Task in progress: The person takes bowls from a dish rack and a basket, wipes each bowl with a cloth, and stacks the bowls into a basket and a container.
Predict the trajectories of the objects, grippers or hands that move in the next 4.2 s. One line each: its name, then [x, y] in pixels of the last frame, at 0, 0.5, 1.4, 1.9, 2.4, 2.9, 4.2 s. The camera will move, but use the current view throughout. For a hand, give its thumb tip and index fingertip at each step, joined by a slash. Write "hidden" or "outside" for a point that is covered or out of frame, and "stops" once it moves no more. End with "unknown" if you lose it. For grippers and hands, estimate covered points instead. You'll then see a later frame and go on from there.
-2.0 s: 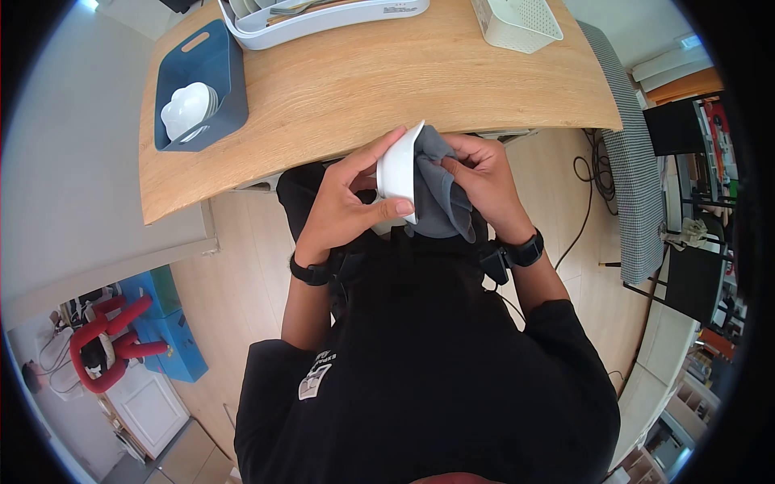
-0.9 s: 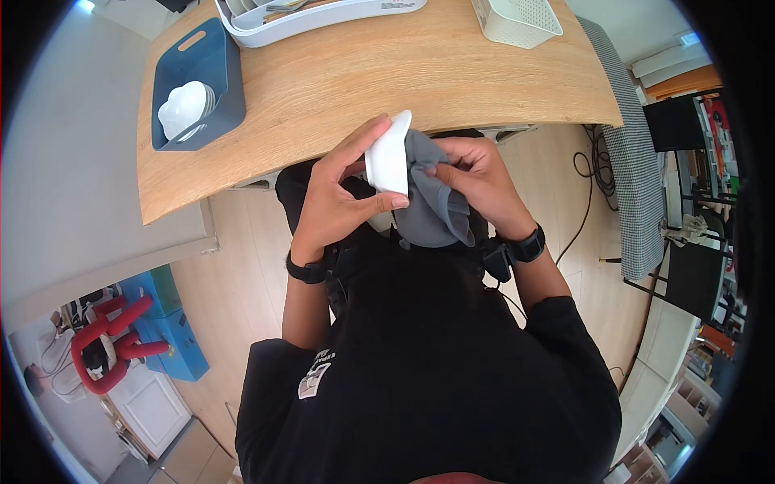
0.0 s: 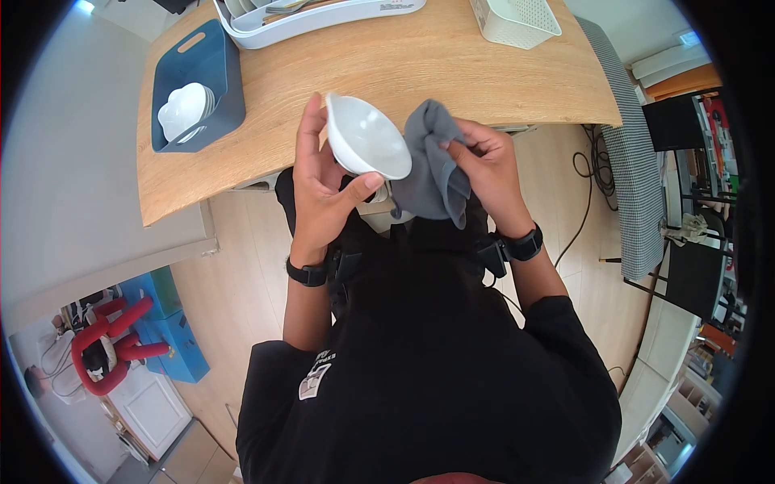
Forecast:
white bowl with tab handle: [367, 138] [390, 141] [432, 154] [437, 147] [415, 151] [401, 165] [398, 180]
gray cloth: [434, 165] [444, 171] [456, 105] [459, 174] [458, 153] [449, 158] [444, 160]
left hand: [389, 179]/[319, 98] [403, 183]/[325, 100] [372, 174]/[386, 143] [393, 194]/[401, 172] [383, 182]/[393, 183] [367, 174]/[382, 190] [363, 162]/[373, 190]
right hand: [438, 148]/[427, 125] [449, 140]/[439, 120] [460, 136]/[452, 113] [466, 134]/[459, 110] [461, 143]/[455, 117] [451, 149]/[444, 123] [451, 152]/[438, 129]

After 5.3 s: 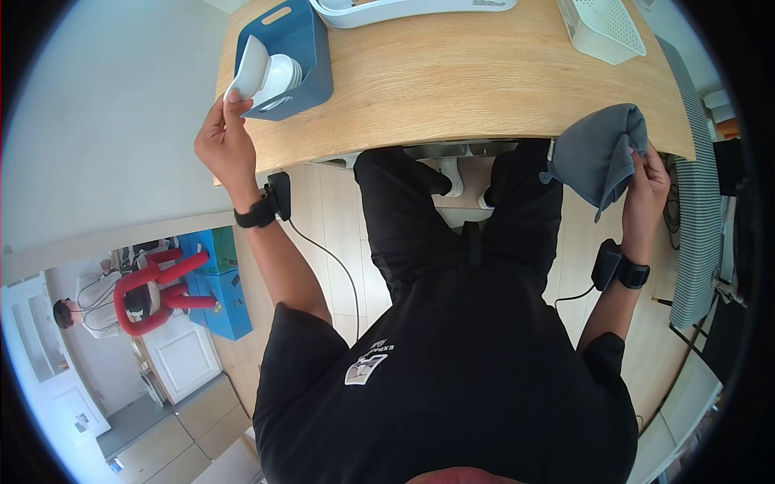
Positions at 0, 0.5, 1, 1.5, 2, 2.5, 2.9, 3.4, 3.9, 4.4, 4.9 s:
white bowl with tab handle: [249, 69] [262, 77] [265, 75] [268, 73] [265, 74] [267, 75] [260, 79] stops
white bowl with tab handle: hidden hidden hidden hidden hidden outside outside outside outside [430, 61] [460, 138]
gray cloth: [598, 154] [602, 156] [603, 156] [651, 144] [707, 113] [642, 97] [646, 101] [646, 101] [646, 101] [642, 96] [573, 98]
left hand: [232, 90]/[236, 89] [263, 90]/[255, 88] [269, 99]/[263, 98] [279, 92]/[270, 95] [284, 89]/[276, 92] [280, 71]/[269, 68] outside outside outside [378, 68]/[389, 72] [431, 146]/[441, 144]
right hand: [631, 148]/[630, 128] [636, 154]/[635, 135] [636, 154]/[635, 135] [680, 144]/[681, 126] unknown

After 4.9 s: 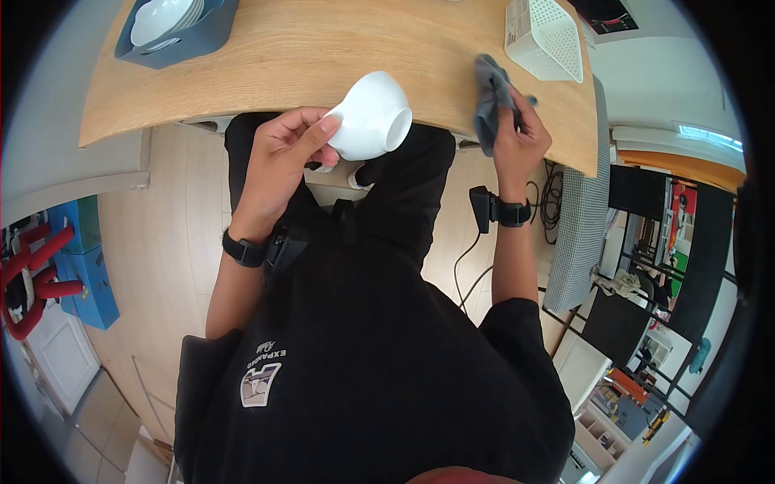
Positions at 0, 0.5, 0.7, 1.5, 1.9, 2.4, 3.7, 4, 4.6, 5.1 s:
white bowl with tab handle: [369, 116] [385, 130] [385, 106] [372, 90] [392, 148] [388, 118] [381, 104] [365, 83] [362, 115] [356, 129]
gray cloth: [492, 100] [419, 86] [446, 100] [419, 109] [414, 99] [452, 107] [427, 112] [422, 114] [423, 123] [387, 146]
left hand: [333, 119]/[343, 119] [354, 129]/[363, 123] [327, 109]/[351, 104] [367, 108]/[374, 100] [382, 138]/[388, 127] [322, 98]/[355, 96] [351, 112]/[366, 100] [321, 100]/[343, 88] [310, 88]/[322, 63] [354, 105]/[370, 82]
right hand: [503, 102]/[506, 84] [444, 107]/[421, 87] [463, 105]/[451, 77] [439, 126]/[422, 98] [441, 121]/[417, 99] [465, 118]/[455, 84] [445, 126]/[430, 100] [445, 119]/[436, 94] [435, 127]/[436, 101] [386, 157]/[366, 142]

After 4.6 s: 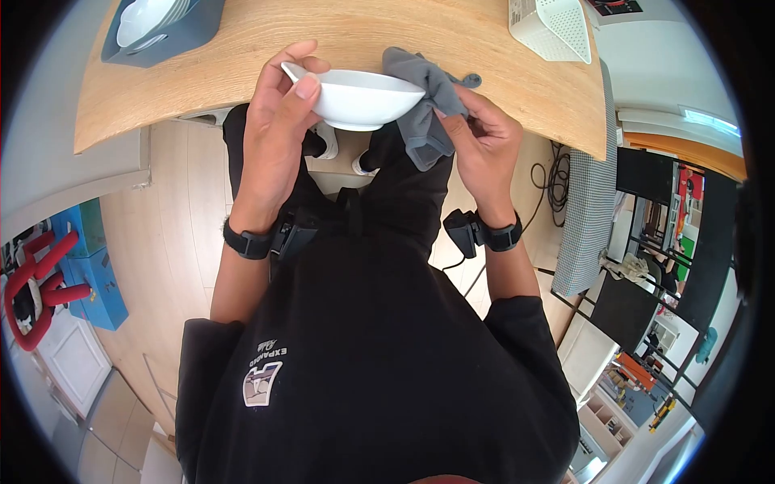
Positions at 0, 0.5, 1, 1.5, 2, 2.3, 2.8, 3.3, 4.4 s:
white bowl with tab handle: [360, 98] [354, 113] [349, 113] [369, 130] [367, 128] [369, 117] [384, 145] [387, 133] [374, 124]
gray cloth: [426, 105] [391, 130] [384, 121] [387, 135] [376, 143] [401, 186] [412, 185] [416, 198] [412, 174]
left hand: [301, 72]/[315, 46] [350, 88]/[367, 64] [343, 92]/[358, 63] [362, 94]/[383, 80] [360, 102]/[369, 77] [391, 120]/[380, 70] [409, 143]/[401, 93] [411, 153]/[393, 78] [387, 128]/[375, 74]
right hand: [439, 108]/[439, 82] [388, 141]/[365, 126] [383, 145]/[360, 136] [387, 133]/[378, 125] [390, 141]/[376, 132] [391, 155]/[378, 142] [411, 139]/[402, 129] [404, 159]/[395, 150] [412, 150]/[402, 135]

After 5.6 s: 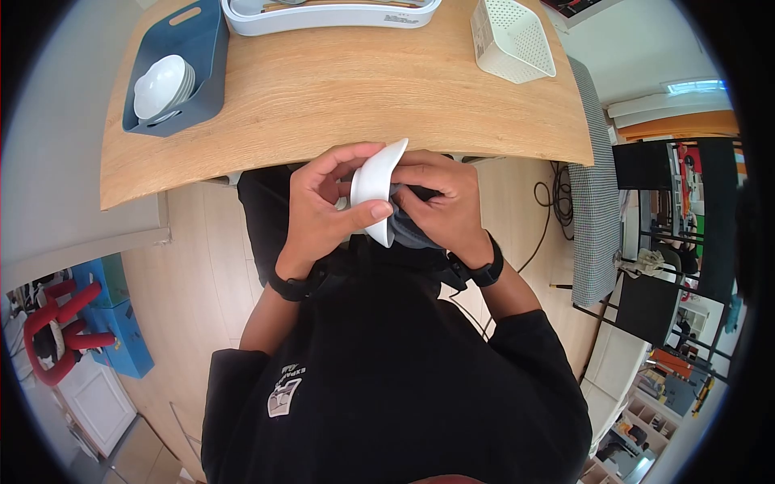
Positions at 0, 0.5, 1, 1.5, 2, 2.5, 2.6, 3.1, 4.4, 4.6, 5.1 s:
white bowl with tab handle: [377, 191] [322, 156] [343, 149] [362, 146] [388, 158] [390, 179] [386, 174] [360, 161] [146, 86] [154, 85] [159, 79]
gray cloth: [413, 218] [396, 180] [409, 165] [414, 175] [426, 175] [396, 240] [402, 236] [424, 167] [459, 186] [470, 182] [586, 153]
left hand: [390, 206]/[377, 144] [278, 147]/[287, 108] [316, 154]/[299, 102] [337, 160]/[304, 104] [333, 167]/[338, 152] [321, 155]/[340, 171] [317, 155]/[339, 169] [322, 161]/[336, 162] [136, 111]/[132, 105] [147, 105]/[143, 99] [152, 92]/[150, 86]
right hand: [399, 185]/[385, 173] [413, 165]/[407, 144] [422, 148]/[426, 126] [427, 154]/[428, 130] [441, 151]/[441, 128] [420, 189]/[409, 168] [421, 185]/[410, 163] [436, 158]/[434, 136] [488, 182]/[492, 162] [513, 180]/[517, 161] [613, 148]/[620, 141]

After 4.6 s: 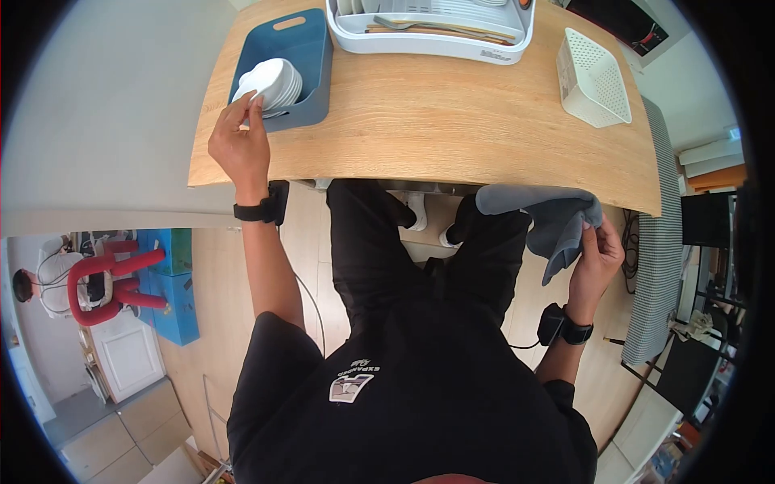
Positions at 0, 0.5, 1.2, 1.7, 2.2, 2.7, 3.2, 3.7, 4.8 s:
gray cloth: [547, 220] [654, 203] [615, 154] [612, 145] [619, 146] stops
small white dish: hidden hidden hidden hidden outside outside outside outside [411, 108]
left hand: [258, 99]/[254, 93] [264, 89]/[262, 83] [354, 65]/[364, 59] [396, 74]/[397, 77] [425, 63]/[422, 64] outside outside outside [429, 129]/[396, 90]
right hand: [585, 223]/[591, 205] [676, 198]/[683, 192] [624, 151]/[626, 143] [615, 141]/[616, 131] [613, 145]/[611, 133] stops

